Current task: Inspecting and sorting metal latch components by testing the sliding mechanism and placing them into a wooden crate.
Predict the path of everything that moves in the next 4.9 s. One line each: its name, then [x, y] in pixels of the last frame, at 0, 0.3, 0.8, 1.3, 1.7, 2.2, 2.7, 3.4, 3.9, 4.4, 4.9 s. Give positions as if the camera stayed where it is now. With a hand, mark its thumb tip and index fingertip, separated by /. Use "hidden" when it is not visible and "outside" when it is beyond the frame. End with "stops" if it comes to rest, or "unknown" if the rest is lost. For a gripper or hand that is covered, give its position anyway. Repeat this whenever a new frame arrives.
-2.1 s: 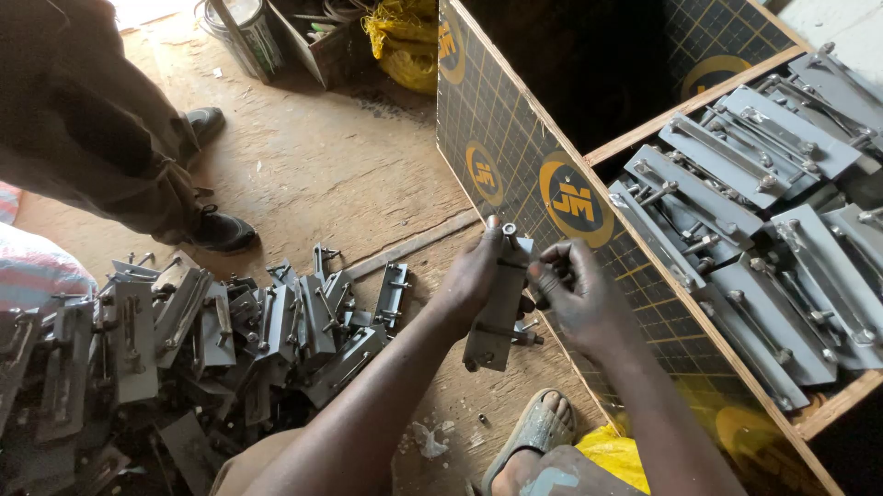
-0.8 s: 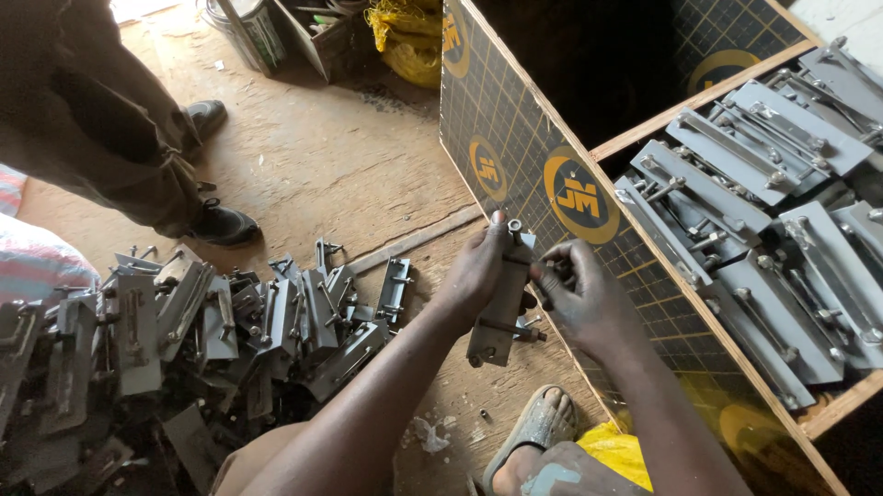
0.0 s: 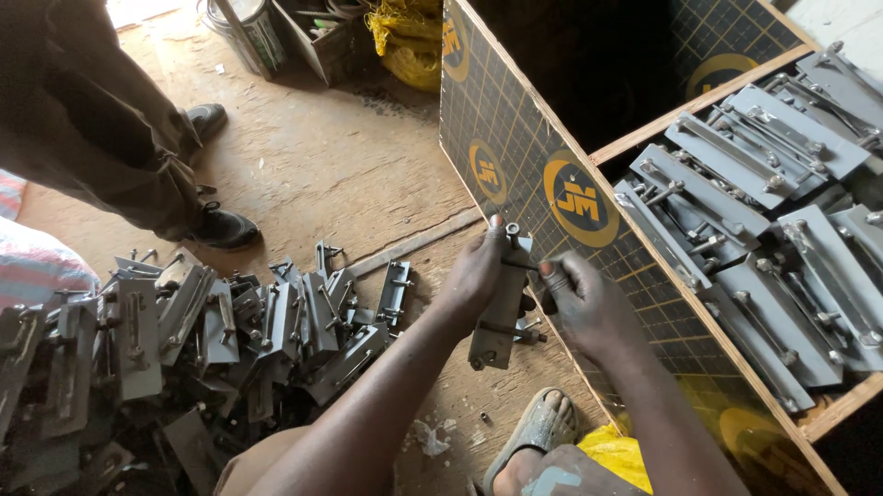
gray metal latch bracket with bolts: [502, 298] [502, 297] [500, 295] [505, 300] [506, 302] [475, 268] [473, 266] [465, 254] [460, 249] [466, 255] [463, 234]
left hand: [507, 208]/[530, 254] [505, 208]/[530, 257] [513, 206]/[543, 258] [521, 211]/[545, 259] [519, 214]/[539, 260] [425, 207]/[464, 230] [439, 197]/[454, 220] [448, 215]/[471, 237] [424, 211]/[459, 231] [444, 212]/[472, 235] [417, 205]/[460, 220]
right hand: [545, 266]/[546, 283] [549, 265]/[547, 281] [542, 264]/[543, 260] [546, 267]/[545, 284] [542, 267]/[544, 291] [544, 260]/[548, 256] [500, 299]/[498, 289] [505, 286]/[500, 268] [500, 288]/[500, 278] [498, 282]/[494, 267] [505, 276]/[506, 266]

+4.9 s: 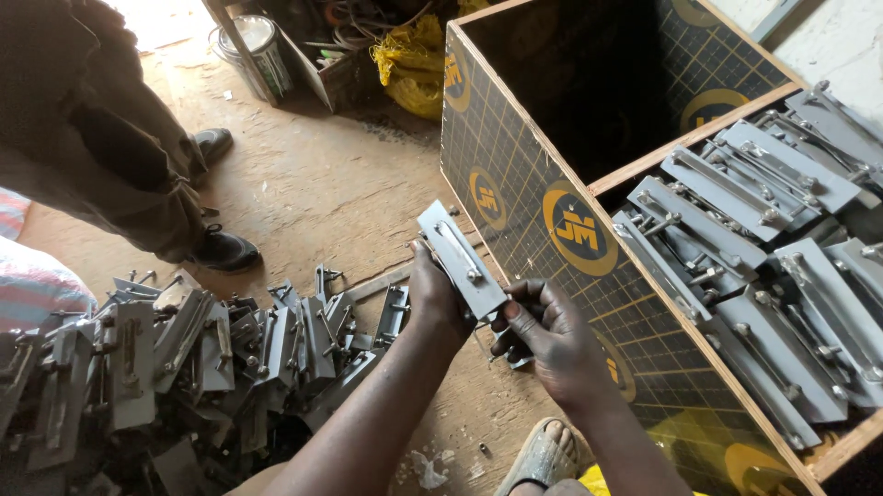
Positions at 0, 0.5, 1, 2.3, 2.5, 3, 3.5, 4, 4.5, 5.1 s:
gray metal latch bracket with bolts: [462, 262] [460, 264] [463, 266] [469, 266] [465, 263] [472, 261] [465, 255] [471, 260] [477, 264] [480, 264]
left hand: [417, 231]/[460, 247] [422, 246]/[457, 258] [429, 240]/[461, 257] [438, 243]/[474, 262] [437, 234]/[471, 255] [436, 226]/[469, 250] [434, 227]/[473, 241] [444, 229]/[483, 246] [450, 232]/[488, 248] [451, 234]/[490, 250]
right hand: [504, 304]/[505, 294] [494, 310]/[500, 291] [492, 312]/[504, 301] [493, 315]/[495, 306] [492, 316]/[490, 306] [495, 316]/[508, 332] [496, 318]/[491, 311] [490, 312]/[493, 310] [486, 328]/[508, 333] [488, 334]/[499, 325]

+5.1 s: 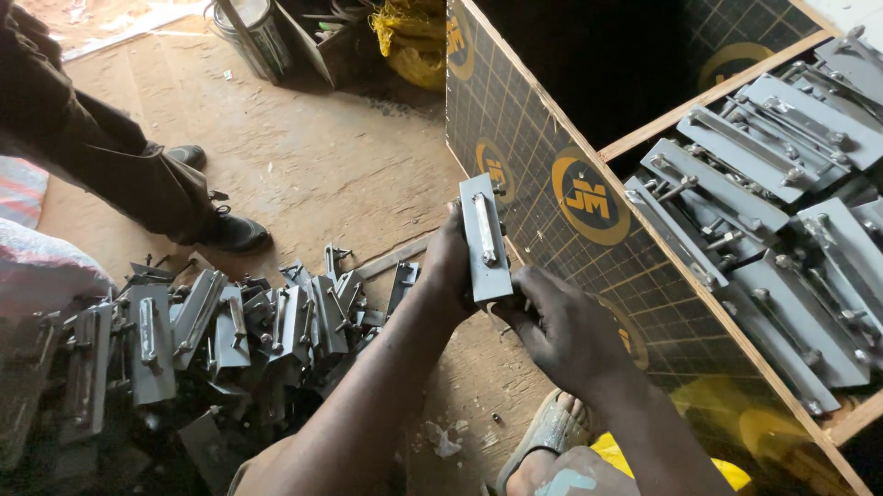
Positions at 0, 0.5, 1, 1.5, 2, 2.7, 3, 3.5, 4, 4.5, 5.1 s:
gray metal latch bracket with bolts: [486, 238] [487, 240] [486, 240] [488, 242] [493, 243] [485, 240] [493, 243] [508, 258] [546, 305] [546, 305] [534, 300]
left hand: [455, 208]/[496, 224] [456, 206]/[496, 226] [459, 208]/[492, 229] [459, 204]/[493, 227] [470, 199]/[494, 229] [460, 186]/[487, 223] [487, 176]/[502, 217] [532, 216]/[517, 237] [595, 283]/[577, 287] [587, 279]/[543, 256] [562, 265]/[554, 268]
right hand: [494, 308]/[506, 300] [484, 312]/[510, 311] [485, 306]/[507, 308] [490, 309]/[521, 329] [488, 318]/[514, 313] [492, 313]/[508, 304] [483, 309]/[517, 332] [535, 281]/[541, 295] [583, 289]/[589, 282] [586, 282]/[584, 273] [594, 289]/[590, 256]

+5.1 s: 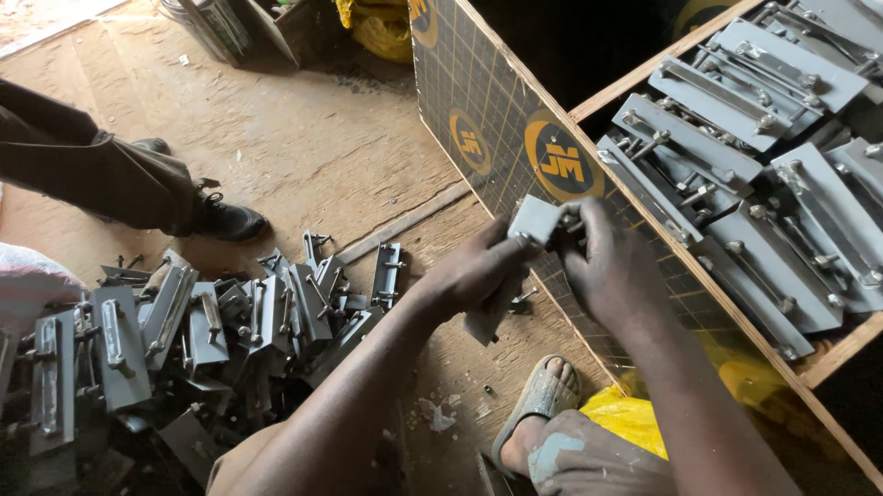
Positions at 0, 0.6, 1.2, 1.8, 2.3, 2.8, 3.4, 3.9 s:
left hand: [536, 232]/[529, 236] [515, 224]/[518, 217] [527, 231]/[531, 229] [539, 235]/[530, 234] [529, 232]/[533, 228] [534, 230]/[531, 226] [534, 234]/[527, 229] [562, 260]/[529, 214]
right hand: [570, 254]/[564, 221] [563, 231]/[555, 201] [558, 233]/[564, 221] [569, 226]/[574, 239] [558, 229]/[565, 230] [555, 234]/[560, 229] [559, 236]/[558, 224] [566, 216]/[556, 257]

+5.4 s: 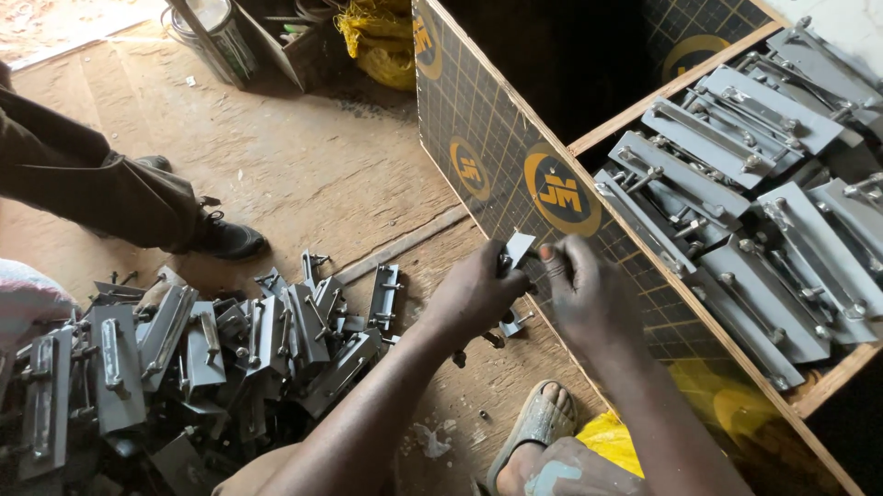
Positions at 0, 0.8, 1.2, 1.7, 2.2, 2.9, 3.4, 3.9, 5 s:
left hand: [528, 278]/[516, 269] [524, 282]/[513, 267] [535, 294]/[523, 274] [533, 279]/[526, 259] [513, 272]/[512, 250] [523, 263]/[520, 246] [536, 253]/[533, 258] [516, 247]/[517, 260] [530, 249]/[531, 257]
right hand: [541, 253]/[553, 270] [533, 268]/[549, 263] [541, 273]/[556, 292] [543, 265]/[556, 274] [552, 279]/[550, 249] [533, 282]/[545, 256] [538, 279]/[542, 302] [539, 272]/[538, 284] [539, 267]/[537, 281]

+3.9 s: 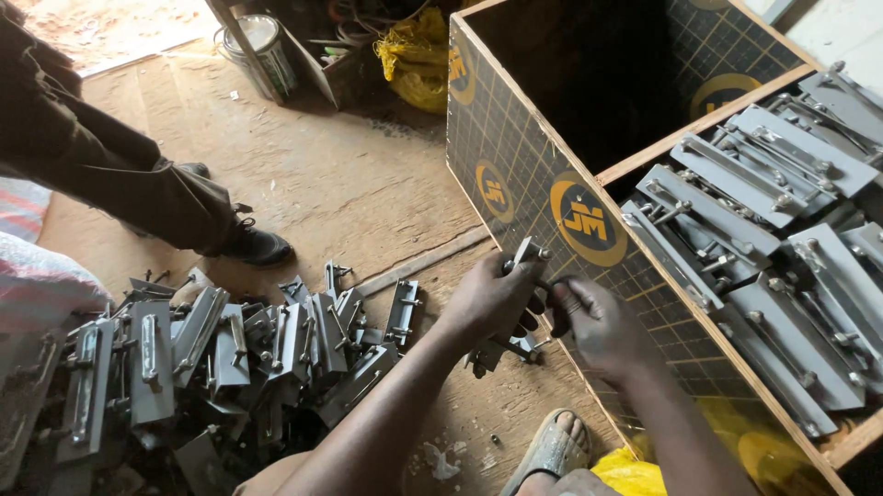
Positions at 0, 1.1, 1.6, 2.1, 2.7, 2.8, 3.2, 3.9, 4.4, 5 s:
gray metal latch bracket with bolts: [505, 304] [513, 311] [515, 309] [513, 313] [516, 314] [514, 309] [486, 285] [490, 292] stops
left hand: [542, 269]/[542, 282] [557, 272]/[557, 280] [558, 271]/[555, 285] [556, 275]/[550, 288] [572, 280]/[559, 292] [560, 272]/[554, 283] [496, 239]/[489, 251] [513, 245]/[511, 257] stops
right hand: [563, 295]/[561, 307] [563, 290]/[561, 304] [561, 287]/[569, 285] [579, 287]/[570, 301] [559, 289]/[559, 294] [570, 282]/[564, 299] [517, 324]/[526, 302] [504, 338]/[515, 333] [514, 341]/[524, 318] [516, 347]/[519, 328]

